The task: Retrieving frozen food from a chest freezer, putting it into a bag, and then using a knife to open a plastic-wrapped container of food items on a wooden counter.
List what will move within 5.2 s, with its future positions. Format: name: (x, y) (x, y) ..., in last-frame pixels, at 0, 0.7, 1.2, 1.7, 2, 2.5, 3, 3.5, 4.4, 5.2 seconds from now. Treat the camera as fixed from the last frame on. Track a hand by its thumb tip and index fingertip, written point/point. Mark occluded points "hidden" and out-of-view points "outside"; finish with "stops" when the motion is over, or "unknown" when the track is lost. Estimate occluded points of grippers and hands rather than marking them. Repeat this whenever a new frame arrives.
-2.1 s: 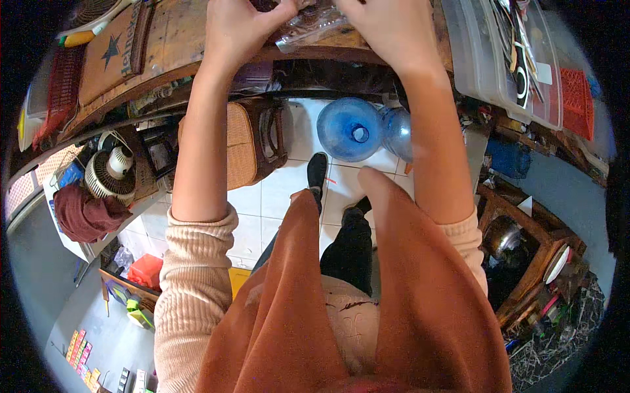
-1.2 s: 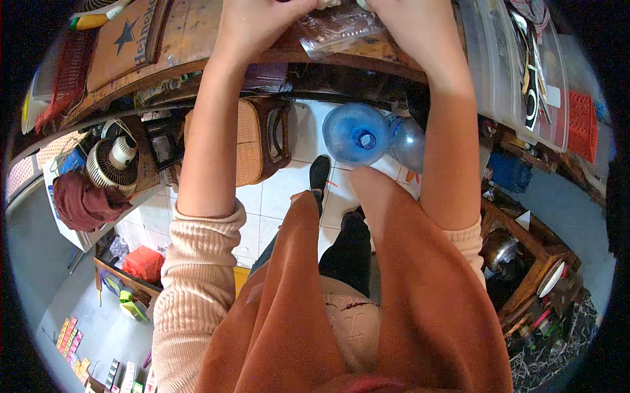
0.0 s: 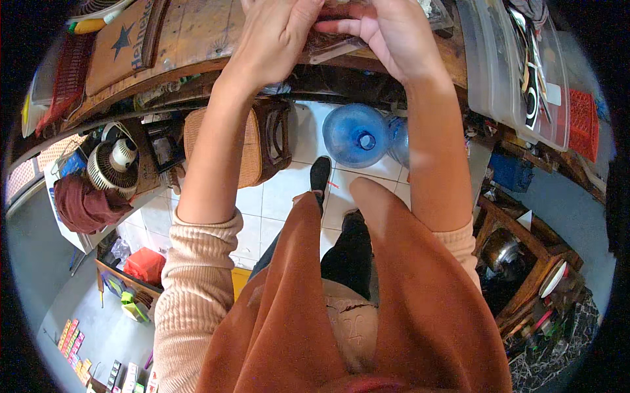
clear plastic food container: (349, 31) (369, 18) (367, 19) (368, 20) (376, 18) (345, 21) (345, 18) (350, 17) (350, 23) (367, 19)
black-handled knife: hidden hidden hidden hidden hidden (351, 4) hidden hidden hidden (399, 7)
clump of white frozen food pieces: hidden (379, 6) (384, 9) (385, 9) (394, 7) (402, 1) outside outside (397, 0) (371, 0)
left hand: outside (323, 7)/outside (330, 10)/outside (328, 9)/outside (339, 7)/outside (332, 11)/outside (335, 8)/outside (332, 8)/outside (327, 8)/outside (343, 2)/outside
right hand: outside (463, 9)/(458, 11) (467, 7)/(464, 14) (452, 17)/(451, 19) (433, 35)/(450, 25) (346, 6)/outside outside outside outside (415, 7)/outside

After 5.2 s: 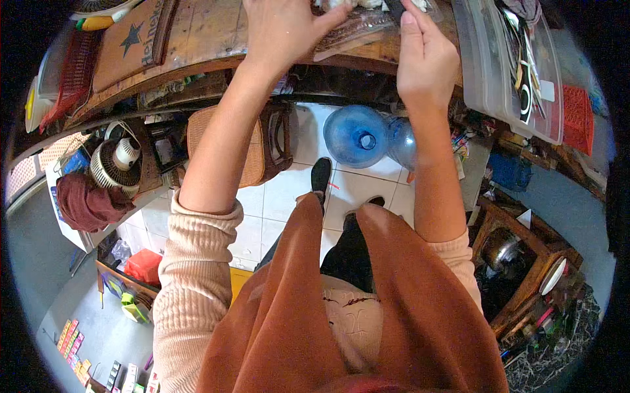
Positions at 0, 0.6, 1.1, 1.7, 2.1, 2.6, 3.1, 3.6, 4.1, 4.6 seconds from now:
clear plastic food container: (366, 22) (346, 31) (345, 30) (349, 28) (356, 24) (357, 24) (343, 31) (342, 33) (340, 40) (342, 39)
black-handled knife: (396, 10) hidden hidden hidden (435, 20) hidden hidden hidden hidden hidden
clump of white frozen food pieces: (369, 4) (341, 13) (338, 11) (334, 9) (322, 8) hidden hidden hidden hidden hidden
left hand: (343, 6)/outside (338, 17)/outside (334, 12)/outside (327, 14)/outside (322, 8)/outside outside (386, 2)/outside outside outside outside
right hand: (410, 10)/outside outside outside outside (419, 27)/(440, 16) (425, 17)/(436, 5) outside outside outside outside

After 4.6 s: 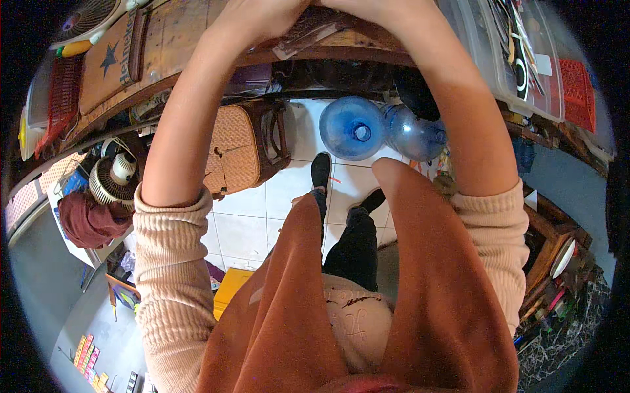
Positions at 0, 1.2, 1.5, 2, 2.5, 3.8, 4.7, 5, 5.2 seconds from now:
clear plastic food container: (315, 29) (319, 19) (316, 19) (304, 20) (295, 18) (302, 24) stops
clump of white frozen food pieces: hidden hidden hidden (278, 8) (273, 9) (293, 11) (292, 7) (305, 6) (317, 4)
left hand: outside outside outside outside outside outside (291, 6)/outside (291, 9)/outside (302, 2)/outside
right hand: outside outside outside outside outside (306, 17)/outside (306, 3)/outside (305, 14)/outside (308, 11)/outside

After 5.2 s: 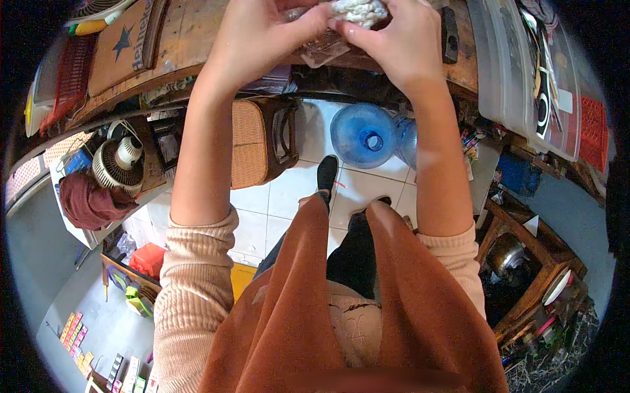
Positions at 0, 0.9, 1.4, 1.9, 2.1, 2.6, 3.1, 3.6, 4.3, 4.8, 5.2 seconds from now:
clear plastic food container: (333, 33) (333, 33) (333, 33) (346, 27) (332, 19) (327, 23) (315, 59) (352, 122) (469, 254) (495, 303) hidden
clump of white frozen food pieces: (352, 12) (350, 6) (357, 8) (363, 5) (349, 2) (344, 9) (335, 36) (375, 113) (469, 250) (496, 297) hidden
gold stove knob: hidden hidden hidden hidden hidden hidden hidden hidden (490, 375) (480, 367) (479, 367)
left hand: (339, 9)/outside outside outside outside outside (240, 14)/(239, 8) (234, 38)/(238, 23) (253, 99)/(313, 81) (492, 224)/(481, 238) (510, 300)/(506, 281) unknown
right hand: (342, 18)/outside (348, 13)/outside (351, 4)/outside (375, 0)/outside (380, 4)/outside outside (412, 21)/(403, 21) (442, 136)/(434, 128) (480, 321)/(482, 321) (476, 364)/(475, 368) (475, 362)/(475, 365)

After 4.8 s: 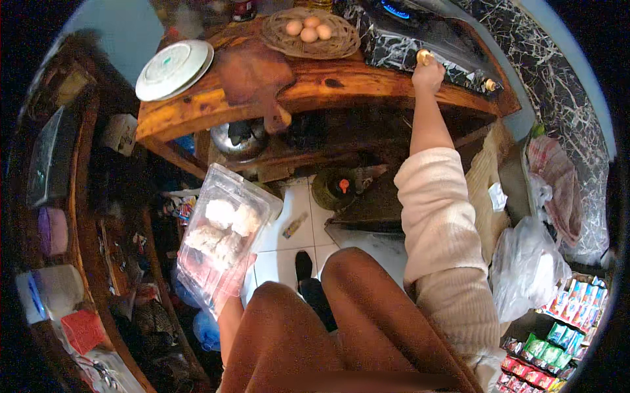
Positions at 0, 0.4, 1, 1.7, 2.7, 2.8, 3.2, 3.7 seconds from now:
clear plastic food container: (224, 239) hidden hidden hidden hidden hidden hidden (219, 165)
clump of white frozen food pieces: (223, 231) hidden hidden hidden hidden hidden hidden (213, 158)
gold stove knob: (423, 57) (425, 57) (428, 59) (429, 58) (432, 59) stops
right hand: (425, 60)/(434, 57) (424, 63)/(430, 57) (429, 61)/(439, 60) (429, 57)/(439, 61) (432, 60)/(441, 60) (431, 61)/(440, 60) (435, 62)/(446, 62) (436, 63)/(446, 62)

